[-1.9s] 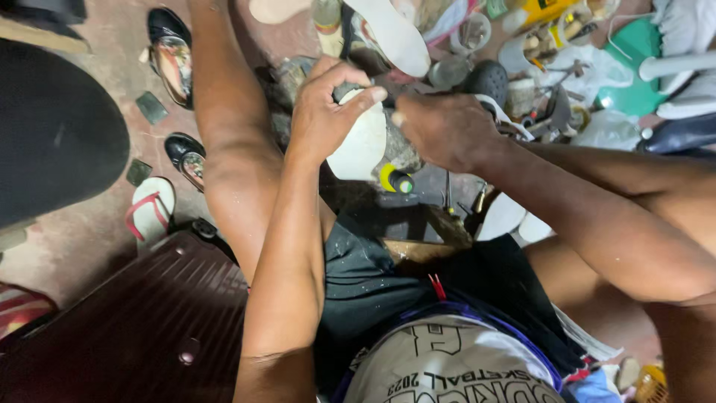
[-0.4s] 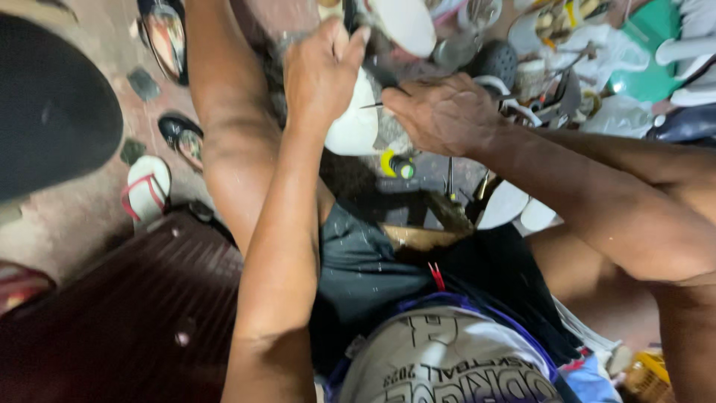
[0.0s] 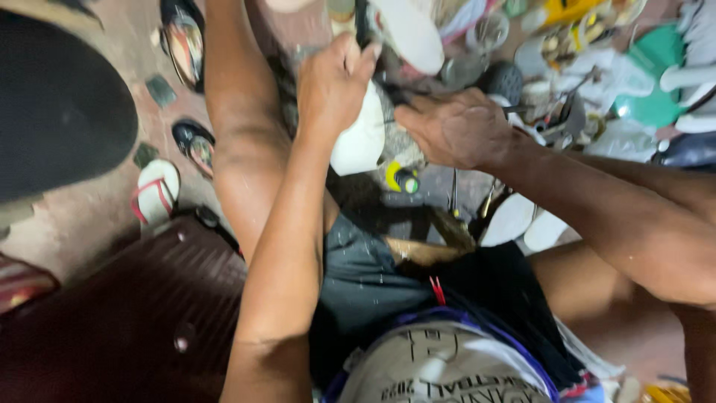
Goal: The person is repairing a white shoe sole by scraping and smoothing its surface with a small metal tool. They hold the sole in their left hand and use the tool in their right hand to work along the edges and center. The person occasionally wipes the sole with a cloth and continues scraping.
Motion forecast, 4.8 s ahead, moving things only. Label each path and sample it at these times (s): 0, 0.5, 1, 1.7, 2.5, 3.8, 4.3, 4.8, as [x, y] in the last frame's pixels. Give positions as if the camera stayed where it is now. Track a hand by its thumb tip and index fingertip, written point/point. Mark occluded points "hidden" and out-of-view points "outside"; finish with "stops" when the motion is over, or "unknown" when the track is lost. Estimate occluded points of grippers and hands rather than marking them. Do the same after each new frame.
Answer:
small metal knife: [393, 121] [393, 108] [394, 95] [382, 114] [392, 100] [384, 102] stops
left hand: [375, 48]/[350, 67] [378, 45]/[348, 71] [381, 29]/[356, 60] [373, 32]/[363, 31] [376, 31]/[357, 49] [381, 53]/[352, 65] [379, 50]/[351, 65] [379, 51]/[347, 68]
right hand: [405, 128]/[407, 116] [411, 132]/[415, 124] [411, 109]/[415, 100] [414, 118]/[407, 111] [417, 124]/[410, 117] [397, 118]/[404, 111] [404, 125]/[407, 122] [404, 128]/[404, 121]

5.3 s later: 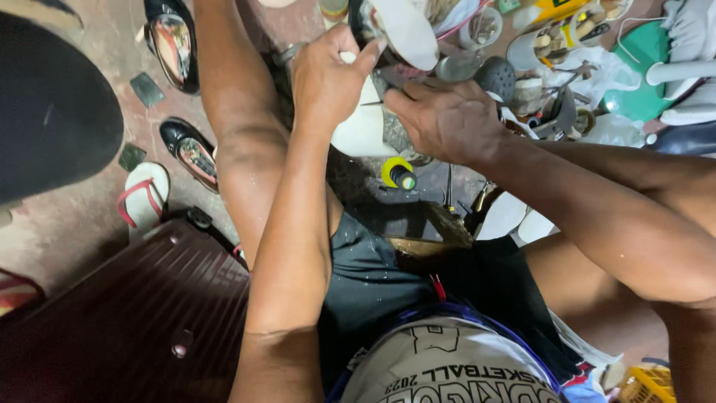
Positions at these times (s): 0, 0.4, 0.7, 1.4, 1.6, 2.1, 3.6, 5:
white shoe sole: [361, 115] [365, 117] [357, 122] [333, 118] [336, 123] [343, 213] [338, 115] [343, 112]
small metal knife: [380, 102] [425, 82] [393, 85] [383, 97] [392, 101] [410, 165] [384, 96] [377, 109]
left hand: [381, 46]/[351, 63] [369, 33]/[342, 55] [352, 37]/[328, 73] [316, 92]/[313, 88] [306, 95]/[304, 84] [335, 203]/[292, 173] [352, 69]/[346, 61] [355, 67]/[352, 60]
right hand: [398, 118]/[406, 114] [414, 98]/[422, 93] [367, 111]/[380, 105] [362, 126]/[363, 118] [368, 128]/[369, 124] [383, 188]/[383, 176] [391, 108]/[401, 103] [389, 115]/[395, 108]

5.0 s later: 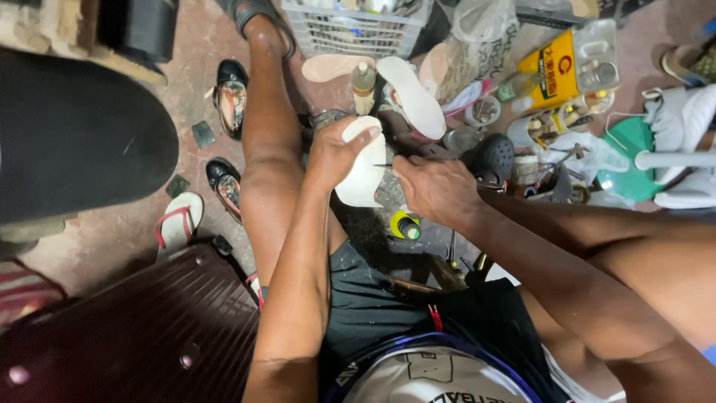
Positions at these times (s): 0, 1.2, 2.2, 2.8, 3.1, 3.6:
white shoe sole: [361, 166] [366, 173] [373, 169] [388, 174] [395, 170] [404, 180]
small metal knife: [389, 166] [395, 152] [399, 162] [424, 176] [445, 146] [433, 144]
left hand: [375, 131]/[373, 126] [374, 137]/[375, 133] [374, 130]/[375, 123] [350, 109]/[369, 112] [350, 143]/[346, 122] [393, 172]/[384, 148]
right hand: [399, 171]/[405, 166] [402, 168]/[411, 167] [404, 186]/[403, 179] [405, 194]/[405, 180] [429, 174]/[438, 166] [420, 171]/[429, 155]

